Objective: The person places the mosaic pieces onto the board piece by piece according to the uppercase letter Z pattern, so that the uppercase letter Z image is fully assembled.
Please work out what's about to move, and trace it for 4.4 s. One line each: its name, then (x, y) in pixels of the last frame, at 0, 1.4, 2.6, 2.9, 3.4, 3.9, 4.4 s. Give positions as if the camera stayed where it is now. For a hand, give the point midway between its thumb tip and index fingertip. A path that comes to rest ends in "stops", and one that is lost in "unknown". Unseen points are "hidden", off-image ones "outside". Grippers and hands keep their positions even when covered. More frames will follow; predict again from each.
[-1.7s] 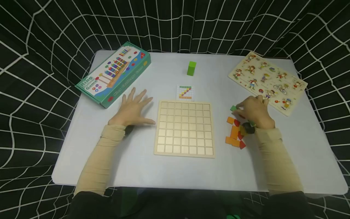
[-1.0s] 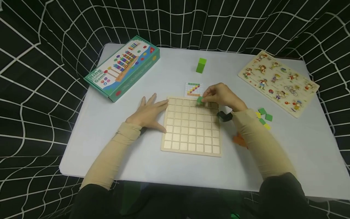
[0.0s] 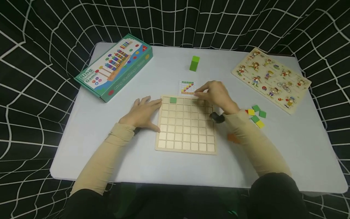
green square tile: (256, 108) (250, 104) (180, 102) stops
green square tile: (262, 114) (262, 114) (262, 114) (262, 114) (263, 114) (263, 114) (252, 106)
right hand: (200, 94) (255, 103) (183, 99) (197, 95) (246, 104) (268, 114) (260, 104)

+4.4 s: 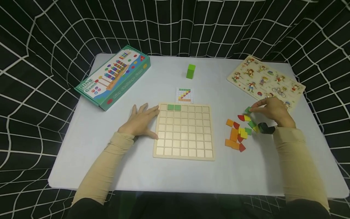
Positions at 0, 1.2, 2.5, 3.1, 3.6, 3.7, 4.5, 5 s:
green square tile: (248, 111) (184, 108) stops
green square tile: (252, 124) (252, 124) (252, 124) (251, 123) (250, 117) (247, 115) (198, 108) (192, 108)
right hand: (255, 109) (188, 107) (245, 113) (257, 124) (254, 118) (250, 115) (202, 107) (195, 107)

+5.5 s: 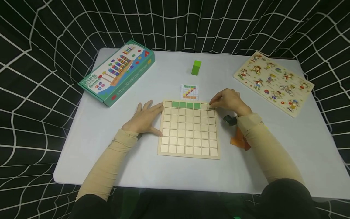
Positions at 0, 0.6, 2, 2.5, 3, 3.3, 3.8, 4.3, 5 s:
red quarter-circle tile: (247, 116) (247, 116) (225, 108) (201, 111) (197, 112) stops
right hand: (214, 105) (243, 110) (231, 108) (204, 108) (199, 110) (199, 110) (201, 111) (224, 116) (260, 128)

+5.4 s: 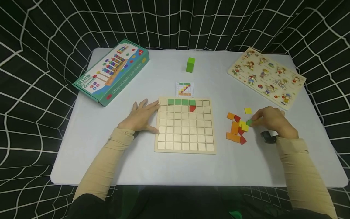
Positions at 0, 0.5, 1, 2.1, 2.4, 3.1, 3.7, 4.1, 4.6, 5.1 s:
green square tile: (249, 122) (230, 108) (203, 103) (199, 103) hidden hidden (199, 103) stops
red quarter-circle tile: (192, 109) (192, 109) (192, 109) (192, 109) (192, 109) (192, 108) (200, 109) stops
right hand: (256, 123) (237, 107) (208, 101) (203, 101) (199, 106) (195, 109) (202, 108) (205, 105) (236, 106) (251, 110)

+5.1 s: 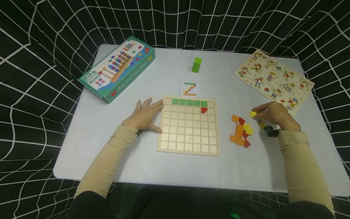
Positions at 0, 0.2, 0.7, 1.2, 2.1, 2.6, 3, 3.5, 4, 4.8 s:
yellow square tile: (253, 114) (253, 113) (236, 107) (201, 107) (197, 109) stops
red quarter-circle tile: (242, 121) (242, 121) (242, 121) (242, 121) (242, 121) (242, 121) (242, 121) (242, 119) (240, 115) (197, 116)
right hand: (257, 114) (257, 114) (241, 106) (206, 106) (208, 107) (236, 113) (248, 120) (247, 121) (246, 115) (202, 113)

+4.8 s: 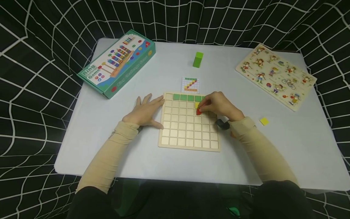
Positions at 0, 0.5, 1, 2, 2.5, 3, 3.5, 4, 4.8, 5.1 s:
yellow square tile: (264, 121) (264, 121) (264, 121) (264, 120) (263, 117) (223, 104) (194, 109) (191, 112) stops
right hand: (203, 109) (201, 111) (218, 107) (269, 120) (270, 118) (229, 103) (198, 109) (195, 110) (244, 121) (253, 130)

